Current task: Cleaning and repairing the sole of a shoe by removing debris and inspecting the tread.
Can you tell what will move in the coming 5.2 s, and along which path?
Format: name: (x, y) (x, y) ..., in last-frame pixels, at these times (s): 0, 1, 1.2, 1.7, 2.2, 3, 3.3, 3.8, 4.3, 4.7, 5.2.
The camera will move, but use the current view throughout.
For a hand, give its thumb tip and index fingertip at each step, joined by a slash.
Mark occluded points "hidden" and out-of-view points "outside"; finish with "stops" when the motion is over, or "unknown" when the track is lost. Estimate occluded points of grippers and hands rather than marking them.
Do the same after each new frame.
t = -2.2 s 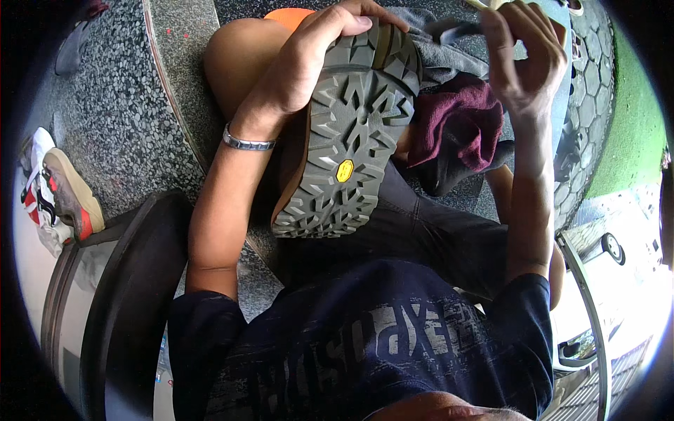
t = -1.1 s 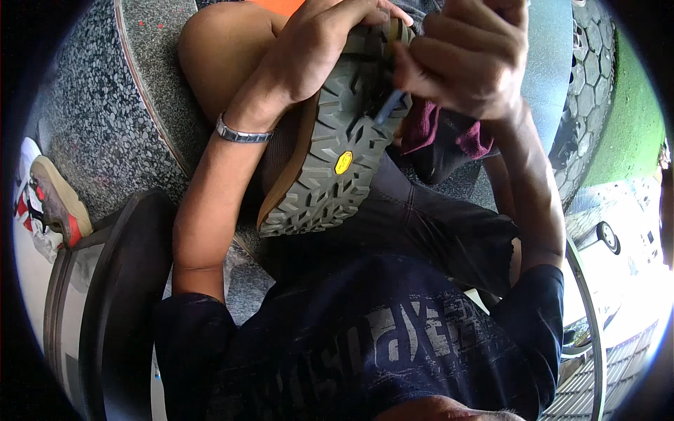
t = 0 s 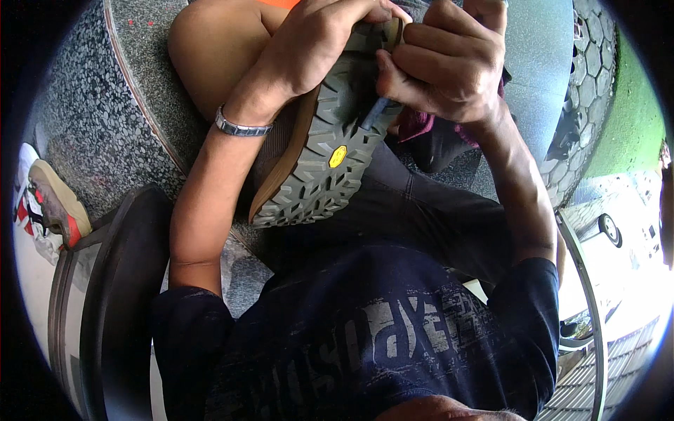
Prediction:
brown hiking shoe with olive lugged sole: (326, 132) (332, 136) (330, 131) (341, 117) (328, 108) (316, 156) (313, 167) (312, 185) (322, 117) (320, 117) (327, 118)
black-handled wire brush: (377, 109) (376, 116) (376, 123) (440, 73) (497, 35) (355, 122) (347, 124) (319, 153) (430, 182) (499, 92) (484, 90)
maroon towel: (419, 124) (419, 124) (419, 124) (419, 124) (436, 56) (369, 47) (364, 54) (342, 91) (398, 175) (439, 105) (449, 38)
left hand: (378, 0)/(406, 18) (376, 18)/(404, 25) (368, 13)/(394, 22) outside/(404, 5) outside outside outside outside outside outside outside
right hand: (368, 38)/(412, 54) (376, 42)/(415, 57) (372, 57)/(410, 65) (461, 65)/(473, 31) (460, 59)/(452, 31) (377, 123)/(370, 63) (383, 131)/(373, 68) (359, 157)/(362, 128) (438, 199)/(435, 165) (457, 115)/(492, 58) (482, 111)/(481, 84)

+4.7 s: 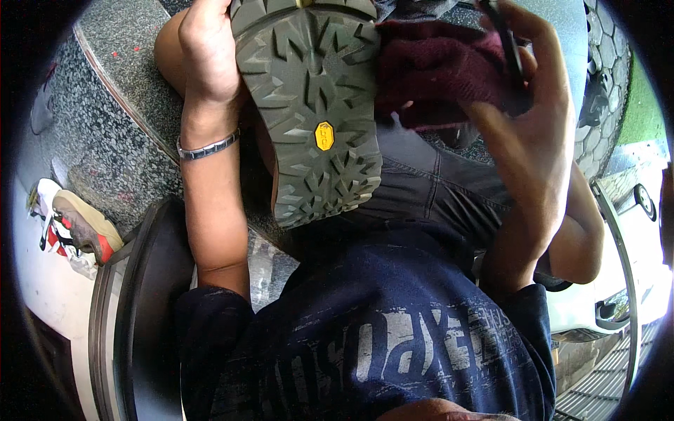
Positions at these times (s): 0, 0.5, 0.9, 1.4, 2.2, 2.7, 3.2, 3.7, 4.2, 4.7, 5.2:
brown hiking shoe with olive lugged sole: (314, 107) (324, 107) (323, 110) (331, 96) (333, 97) (335, 97) (341, 105) (345, 126) (344, 135) (343, 132) (345, 139)
black-handled wire brush: (510, 47) (496, 50) (457, 56) outside hidden hidden hidden (392, 41) (396, 57) (388, 57) (384, 68)
maroon towel: (442, 72) outside stops
left hand: outside outside outside outside outside outside outside outside/(373, 2) outside/(371, 10) (353, 12)/(369, 9) outside/(378, 19)
right hand: (466, 81)/(493, 9) (498, 74)/(492, 44) (474, 80)/(471, 67) outside unknown

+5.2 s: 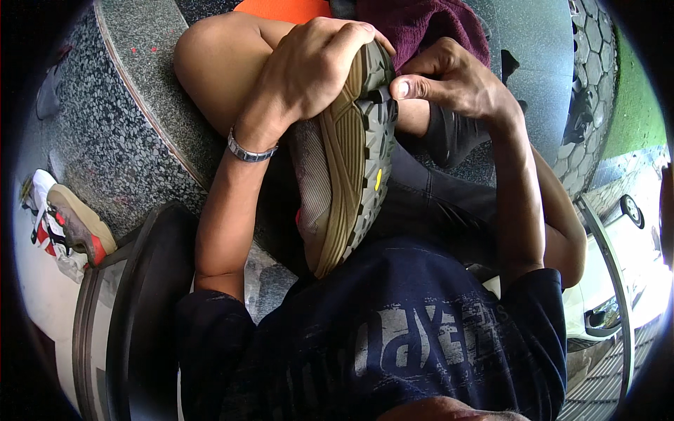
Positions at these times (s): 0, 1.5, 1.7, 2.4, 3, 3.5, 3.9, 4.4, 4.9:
brown hiking shoe with olive lugged sole: (348, 156) (353, 149) (349, 145) (349, 147) (343, 186) (346, 191) (343, 191) (342, 172) (351, 158)
black-handled wire brush: (385, 93) hidden (475, 28) (551, 143) (296, 122) (297, 132) (281, 151) hidden hidden
maroon towel: (427, 26) (427, 44) (435, 42) (500, 110) (389, 51) (407, 47) (430, 54) (436, 77) (583, 185)
grey and yellow cloth: (343, 7) hidden hidden (442, 50) (461, 59) (468, 67) (467, 69) (475, 67) (484, 66)
left hand: (364, 28)/(381, 46) (345, 13)/(395, 41) (335, 12)/(386, 38) (327, 10)/(366, 39) (331, 29)/(349, 26) (351, 62)/(341, 22) (336, 44)/(336, 22) (302, 8)/(336, 10) (305, 11)/(373, 24)
right hand: (388, 95)/(413, 100) (449, 15)/outside (461, 44)/(472, 36) (520, 156)/(536, 151) (379, 108)/(363, 97) (354, 113)/(349, 101) (336, 132)/(333, 108) (572, 110)/(585, 90) (622, 207)/(641, 186)

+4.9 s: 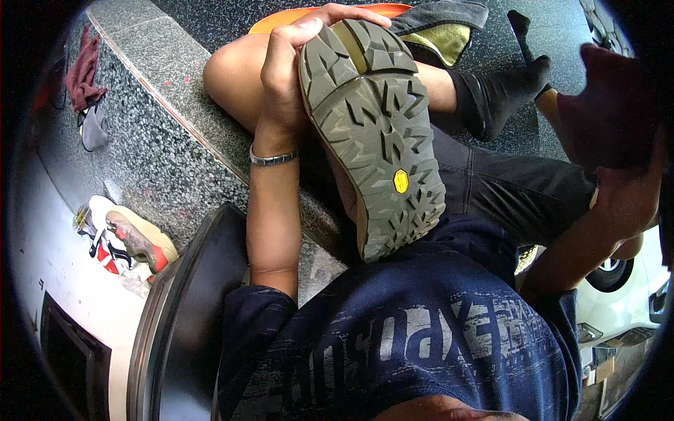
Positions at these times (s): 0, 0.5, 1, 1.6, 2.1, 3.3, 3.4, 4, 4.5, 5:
brown hiking shoe with olive lugged sole: (377, 139) (375, 142) (378, 198) (368, 150) (372, 147) (367, 149) (379, 147) (385, 153) (382, 149) (387, 153)
black-handled wire brush: hidden hidden (317, 126) (393, 90) (429, 95) (383, 100) (433, 90) (406, 106) (449, 115) (406, 108)
maroon towel: (611, 111) (560, 58) (410, 50) (420, 42) stops
left hand: (293, 20)/(363, 15) (297, 14)/(366, 9) (328, 20)/(377, 29) (290, 35)/(346, 28) (316, 39)/(363, 41) (301, 45)/(354, 50) (322, 39)/(367, 48) (336, 46)/(383, 53) (325, 45)/(375, 54) (338, 49)/(381, 56)

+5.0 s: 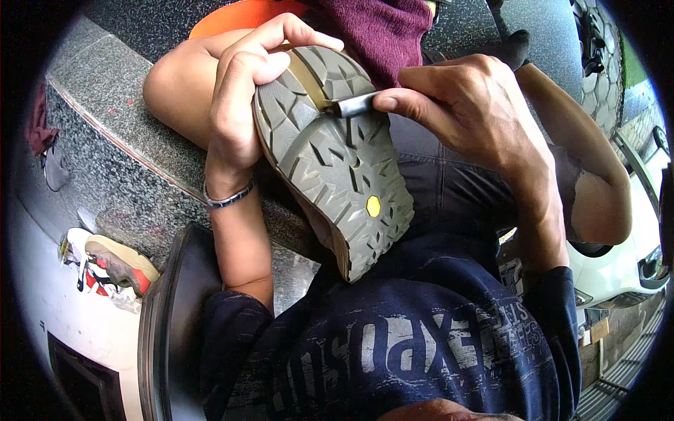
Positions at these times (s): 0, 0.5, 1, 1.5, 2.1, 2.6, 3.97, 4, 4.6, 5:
brown hiking shoe with olive lugged sole: (339, 163) (325, 158) (336, 174) (302, 162) (327, 147) (336, 146) (311, 147) (314, 146) (312, 154) (308, 163)
black-handled wire brush: (360, 103) outside (330, 99) (490, 25) outside hidden hidden hidden outside (309, 124)
maroon towel: (379, 34) (372, 35) (253, 31) (405, 52) (254, 5) outside stops
grey and yellow cloth: (432, 8) (374, 21) (320, 41) (456, 22) outside (395, 3) stops
left hand: (267, 51)/(324, 48) (230, 43)/(296, 30) (238, 45)/(266, 20) (190, 63)/(271, 29) (244, 53)/(267, 38) (294, 23)/(308, 32) (227, 36)/(307, 15) (230, 31)/(314, 10) (235, 26)/(318, 18) (232, 18)/(312, 23)
right hand: (383, 106)/(416, 102) (404, 16)/(415, 4) (343, 114)/(312, 70) (460, 47)/(464, 45) outside unknown

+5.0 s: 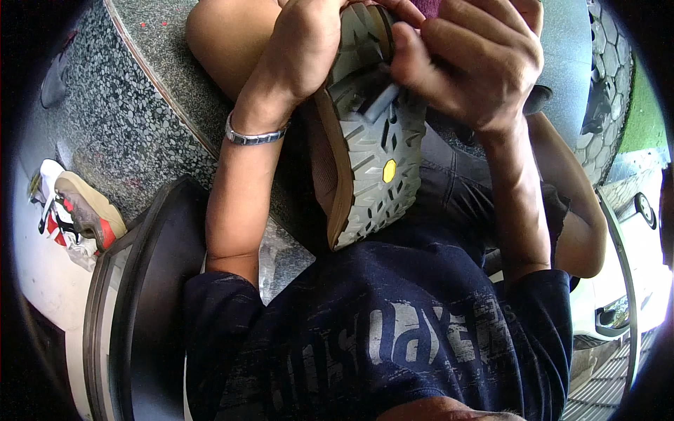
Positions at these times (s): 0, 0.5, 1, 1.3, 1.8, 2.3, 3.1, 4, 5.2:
brown hiking shoe with olive lugged sole: (366, 137) (378, 143) (379, 138) (376, 139) (385, 140) (381, 139) (390, 142) (380, 148) (359, 197)
black-handled wire brush: (384, 100) (392, 119) (423, 124) (418, 133) (444, 94) (414, 136) (406, 148) (387, 153) (297, 118)
maroon towel: (427, 8) (427, 8) (427, 8) (427, 8) (427, 8) (427, 8) (427, 8) (427, 8) (398, 26)
grey and yellow cloth: (491, 33) (491, 33) (491, 33) (491, 33) (491, 33) (491, 33) hidden hidden (496, 90)
left hand: outside/(423, 14) (404, 9)/(415, 8) outside/(417, 19) outside/(413, 23) outside/(429, 26) outside/(417, 28) (388, 5)/(430, 36) (376, 15)/(421, 44) (347, 15)/outside
right hand: (405, 31)/(434, 52) (403, 43)/(445, 75) (439, 85)/(461, 110) (436, 83)/(457, 117) (475, 51)/(484, 75) (428, 88)/(455, 111) (431, 96)/(456, 123) (399, 103)/(429, 123) (323, 97)/(350, 76)

